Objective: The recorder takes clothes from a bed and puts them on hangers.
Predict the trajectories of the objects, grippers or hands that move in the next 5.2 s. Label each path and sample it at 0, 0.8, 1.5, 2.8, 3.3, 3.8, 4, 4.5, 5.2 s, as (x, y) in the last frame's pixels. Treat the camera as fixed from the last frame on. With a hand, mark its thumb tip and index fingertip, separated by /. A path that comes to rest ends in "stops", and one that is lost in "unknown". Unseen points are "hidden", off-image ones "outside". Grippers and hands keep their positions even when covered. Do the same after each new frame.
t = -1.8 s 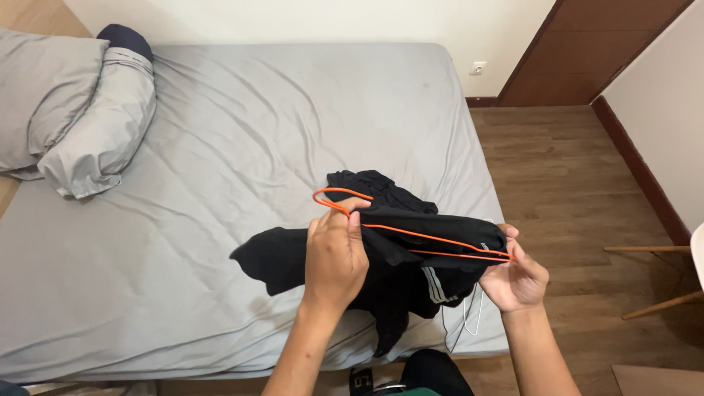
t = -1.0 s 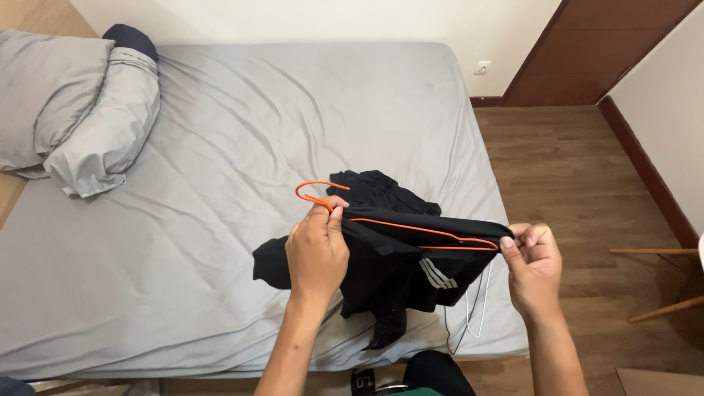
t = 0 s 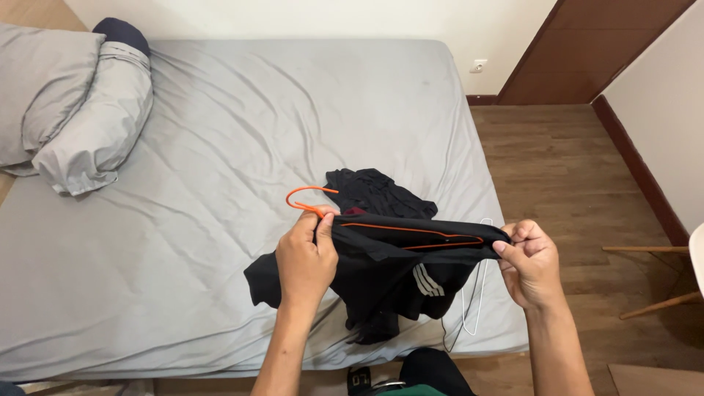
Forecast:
black collared shirt with white stripes: (376, 273) (377, 271) (374, 275) (378, 277) (396, 282) (420, 292) (419, 295) (430, 294) (444, 301)
orange hanger: (348, 225) (371, 229) (364, 230) (366, 236) (394, 239) (424, 251) (426, 255) (430, 253) (455, 248)
left hand: (329, 213)/(330, 213) (355, 221)/(362, 221) (348, 219)/(355, 217) (351, 226)/(360, 221) (379, 225)/(387, 222) (412, 237)/(420, 236) (414, 241)/(422, 242) (422, 246)/(432, 242) (411, 266)/(425, 249)
right hand: (499, 243)/(517, 236) (507, 232)/(491, 231) (496, 233)/(479, 249) (514, 261)/(505, 251) (518, 309)/(516, 273) (531, 315)/(530, 294) (524, 310)/(524, 290) (519, 288)/(515, 273) (552, 261)/(553, 253)

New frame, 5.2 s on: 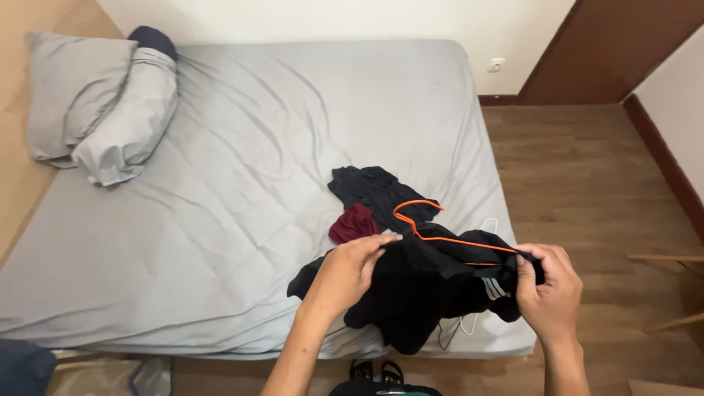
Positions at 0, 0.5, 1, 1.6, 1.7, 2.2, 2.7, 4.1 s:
black collared shirt with white stripes: (409, 288) (404, 310) (386, 302) (357, 301) (356, 300) (359, 294) (354, 297) (357, 299)
orange hanger: (422, 239) (416, 261) (391, 259) (375, 263) (374, 261) (393, 256) (390, 258) (379, 262)
left hand: (378, 253)/(392, 238) (362, 280)/(377, 263) (335, 276)/(352, 258) (322, 271)/(338, 258) (326, 272)/(338, 255) (302, 267)/(320, 248) (302, 269)/(305, 252) (338, 271)/(346, 255)
right hand: (519, 254)/(520, 247) (506, 274)/(505, 264) (482, 278)/(478, 265) (437, 282)/(433, 269) (436, 279)/(431, 266) (451, 276)/(450, 265) (452, 278)/(451, 266) (428, 276)/(423, 261)

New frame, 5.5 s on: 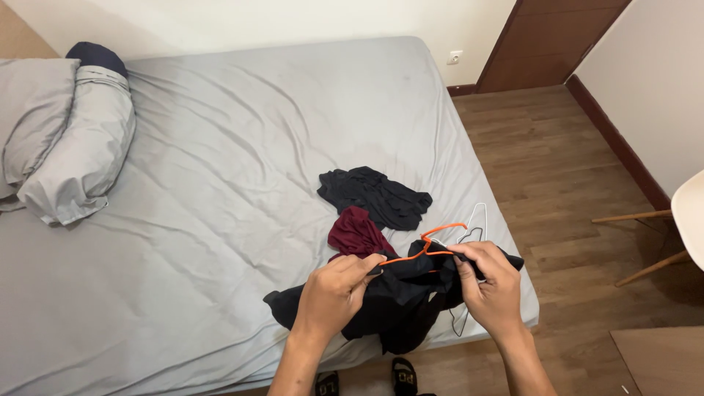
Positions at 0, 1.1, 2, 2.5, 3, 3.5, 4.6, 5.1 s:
black collared shirt with white stripes: (398, 299) (393, 279) (390, 276) (392, 289) (394, 295) (393, 298) (401, 302) (410, 303)
orange hanger: (425, 255) (454, 232) (450, 230) (424, 250) (418, 243) (419, 250) (419, 265) (436, 257)
left hand: (371, 274)/(381, 257) (295, 266)/(302, 250) (307, 257)/(294, 228) (366, 268)/(369, 254) (356, 258)/(362, 244) (353, 268)/(362, 253) (374, 264)/(375, 258) (383, 280)/(389, 260)
right hand: (458, 258)/(453, 246) (488, 239)/(488, 228) (475, 239)/(474, 230) (456, 253)/(454, 242) (462, 267)/(461, 258) (464, 284)/(460, 269) (460, 271)/(456, 260) (473, 264)/(472, 252)

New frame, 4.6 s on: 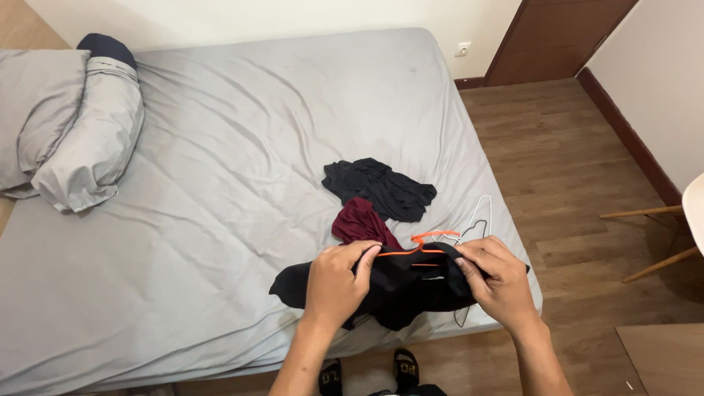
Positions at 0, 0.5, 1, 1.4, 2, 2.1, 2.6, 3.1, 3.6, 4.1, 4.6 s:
black collared shirt with white stripes: (400, 288) (410, 289) (408, 290) (410, 294) (406, 296) (406, 296) (409, 298) (395, 295) (380, 277) (375, 259) (373, 241)
orange hanger: (419, 252) (435, 244) (432, 250) (430, 252) (420, 259) (416, 261) (420, 257) (417, 253) (379, 223) (348, 201) (343, 192)
left hand: (374, 250)/(376, 245) (383, 265)/(389, 246) (393, 268)/(384, 246) (395, 303)/(398, 240) (392, 280)/(385, 247) (390, 278)/(382, 249) (403, 294)/(385, 237) (369, 264)/(386, 243) (325, 238)/(344, 214) (292, 228)/(306, 195) (294, 227)/(304, 196)
right hand: (460, 259)/(456, 248) (473, 252)/(472, 240) (471, 255)/(468, 244) (470, 256)/(467, 245) (461, 263)/(458, 252) (458, 265)/(457, 254) (460, 260)/(458, 251) (455, 258)/(455, 248) (496, 252)/(500, 241) (496, 258)/(503, 251) (483, 262)/(489, 254)

